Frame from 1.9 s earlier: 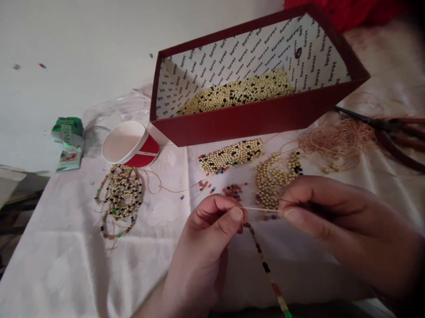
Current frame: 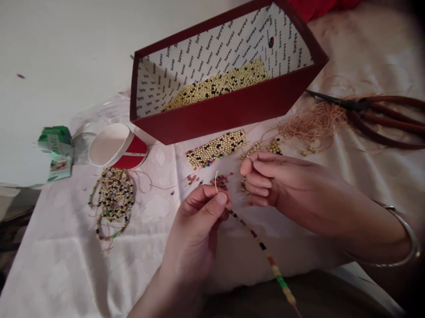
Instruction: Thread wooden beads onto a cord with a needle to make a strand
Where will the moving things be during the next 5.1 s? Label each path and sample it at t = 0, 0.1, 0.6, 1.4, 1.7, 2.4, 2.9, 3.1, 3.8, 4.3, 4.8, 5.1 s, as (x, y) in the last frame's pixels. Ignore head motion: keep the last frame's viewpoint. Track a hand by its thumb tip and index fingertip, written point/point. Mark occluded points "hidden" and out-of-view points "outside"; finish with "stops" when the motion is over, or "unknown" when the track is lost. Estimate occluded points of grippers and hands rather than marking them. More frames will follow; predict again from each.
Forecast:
cord strung with colored wooden beads: (264, 248) (252, 259) (265, 252) (243, 265) (258, 261) (236, 272) (242, 268) (240, 269) (237, 265) (235, 273) (232, 273) (249, 269)
thin metal beading needle: (248, 159) (247, 157) (252, 176) (234, 205) (235, 197) (237, 187) (240, 197) (235, 201) (237, 197) (242, 192) (249, 197) (248, 204)
left hand: (228, 194)/(226, 203) (226, 193)/(224, 201) (222, 189)/(222, 198) (216, 188)/(221, 192) (220, 190)/(222, 194) (221, 189)/(220, 200) (222, 191)/(218, 202) (216, 189)/(215, 201) (211, 187)/(208, 198) (220, 189)/(218, 204) (232, 199)/(229, 206) (229, 202)/(227, 214)
right hand: (247, 163)/(249, 176) (245, 166)/(245, 174) (244, 171)/(239, 174) (236, 203)/(233, 212) (240, 196)/(240, 207) (252, 187)/(251, 200) (250, 195)/(251, 209) (247, 199)/(247, 216) (250, 195)/(251, 210) (255, 191)/(257, 206) (264, 195)/(267, 210) (266, 201)/(267, 214)

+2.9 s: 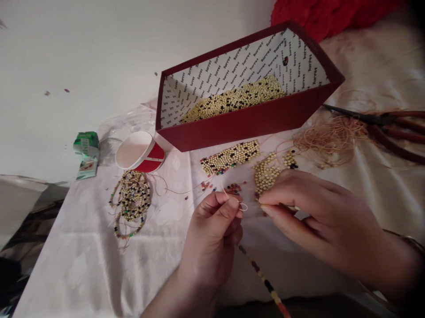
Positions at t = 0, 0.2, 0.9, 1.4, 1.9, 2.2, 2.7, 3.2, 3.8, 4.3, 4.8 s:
cord strung with colored wooden beads: (260, 274) (258, 274) (255, 270) (253, 278) (250, 279) (266, 277) (267, 273) (274, 278) (271, 283) (273, 284) (274, 288)
thin metal beading needle: (258, 204) (252, 208) (254, 204) (259, 199) (266, 205) (265, 212) (269, 212) (274, 216) (277, 214) (287, 193) (293, 196)
left hand: (240, 197)/(235, 207) (234, 195)/(232, 207) (229, 193)/(225, 203) (238, 195)/(235, 210) (248, 206)/(245, 212) (245, 208)/(243, 221) (252, 210)/(251, 194) (262, 224)/(275, 216) (263, 218)/(261, 230) (261, 212)/(256, 223) (265, 213)/(259, 222)
right hand: (267, 203)/(269, 217) (264, 207)/(264, 224) (267, 204)/(268, 218) (272, 200)/(274, 215) (281, 204)/(285, 219) (283, 210)/(285, 223) (281, 209)/(286, 222) (287, 212)/(292, 223) (289, 209)/(291, 219) (276, 203)/(268, 194) (272, 208)/(268, 218)

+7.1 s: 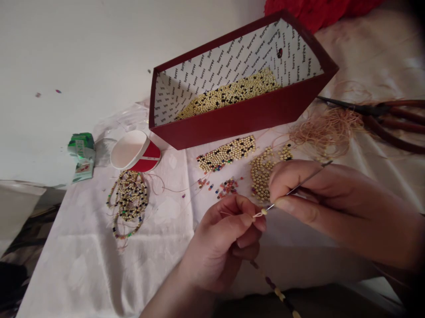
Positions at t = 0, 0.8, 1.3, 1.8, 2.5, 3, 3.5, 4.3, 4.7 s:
cord strung with colored wooden beads: (272, 285) (270, 287) (272, 292) (267, 284) (260, 277) (267, 282) (266, 269) (278, 277) (277, 288)
thin metal beading needle: (299, 185) (303, 179) (309, 162) (299, 170) (288, 180) (284, 181) (272, 173) (264, 190) (268, 180)
left hand: (256, 217)/(257, 222) (257, 211)/(254, 227) (257, 214)/(256, 228) (257, 216)/(259, 228) (261, 215)/(269, 213) (278, 223)/(270, 226) (247, 206)/(249, 213) (262, 213)/(259, 220) (258, 208)/(258, 217)
right hand: (278, 193)/(281, 211) (280, 188)/(284, 202) (291, 164)/(288, 187) unknown

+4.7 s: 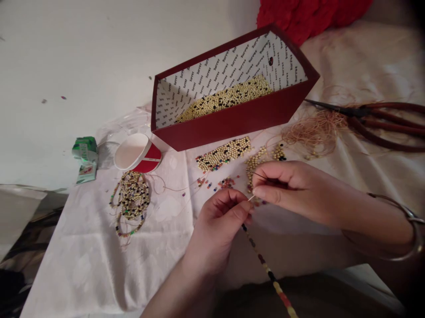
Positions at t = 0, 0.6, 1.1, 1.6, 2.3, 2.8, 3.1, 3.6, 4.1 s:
cord strung with colored wooden beads: (268, 269) (295, 282) (292, 286) (290, 298) outside outside outside outside (297, 316)
thin metal beading needle: (260, 176) (260, 177) (255, 179) (257, 157) (257, 158) (258, 158) (257, 158) (257, 159) (262, 144)
left hand: (251, 201)/(252, 209) (257, 202)/(258, 200) (259, 202)/(254, 203) (242, 196)/(242, 203) (243, 203)/(243, 209) (244, 207)/(244, 210) (245, 206)/(244, 209) (247, 206)/(247, 210) (247, 207)/(247, 213)
right hand: (252, 189)/(264, 200) (247, 191)/(261, 199) (246, 195)/(259, 200) (253, 165)/(258, 173) (251, 162)/(256, 169) (251, 161)/(254, 167) (251, 163)/(254, 168) (252, 163)/(255, 169) (260, 155)/(266, 164)

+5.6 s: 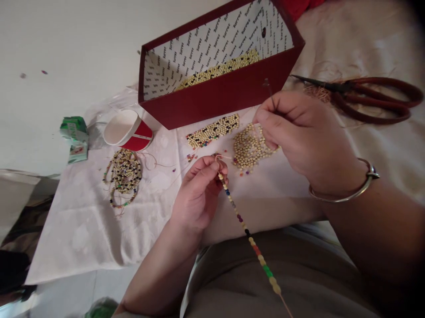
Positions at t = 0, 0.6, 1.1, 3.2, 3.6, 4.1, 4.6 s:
cord strung with colored wooden beads: (247, 233) (249, 231) (254, 232) (236, 195) (224, 180) (224, 191) (225, 188)
thin metal beading needle: (271, 95) (236, 137) (233, 150) (257, 111) (285, 143) (279, 167) (272, 165)
left hand: (221, 162)/(220, 170) (225, 162)/(223, 169) (230, 164)/(230, 166) unknown
right hand: (257, 117)/(261, 131) (233, 156)/(224, 152) (228, 163)/(223, 166) (241, 128)/(252, 139) (266, 154)/(279, 165) (284, 176)/(290, 184) (281, 175)/(283, 179)

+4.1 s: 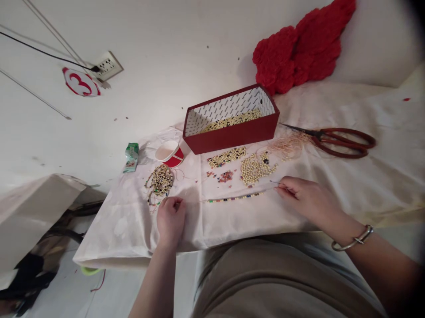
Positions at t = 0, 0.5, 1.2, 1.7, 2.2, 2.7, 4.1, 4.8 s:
thin metal beading needle: (275, 183) (271, 183) (280, 179) (286, 177) (287, 178) (287, 179) (288, 179) (306, 169)
left hand: (182, 202)/(183, 203) (184, 203)/(184, 205) (179, 202)/(181, 204) (179, 201)/(180, 203) (178, 201)/(179, 203) (178, 201)/(179, 203) (178, 202)/(179, 203) (173, 193)/(173, 196)
right hand: (279, 189)/(285, 197) (278, 190)/(281, 194) (279, 190)/(285, 194) (280, 188)/(286, 193) (281, 188)/(289, 194) (280, 187)/(290, 195) (280, 188)/(291, 195) (286, 174)/(298, 187)

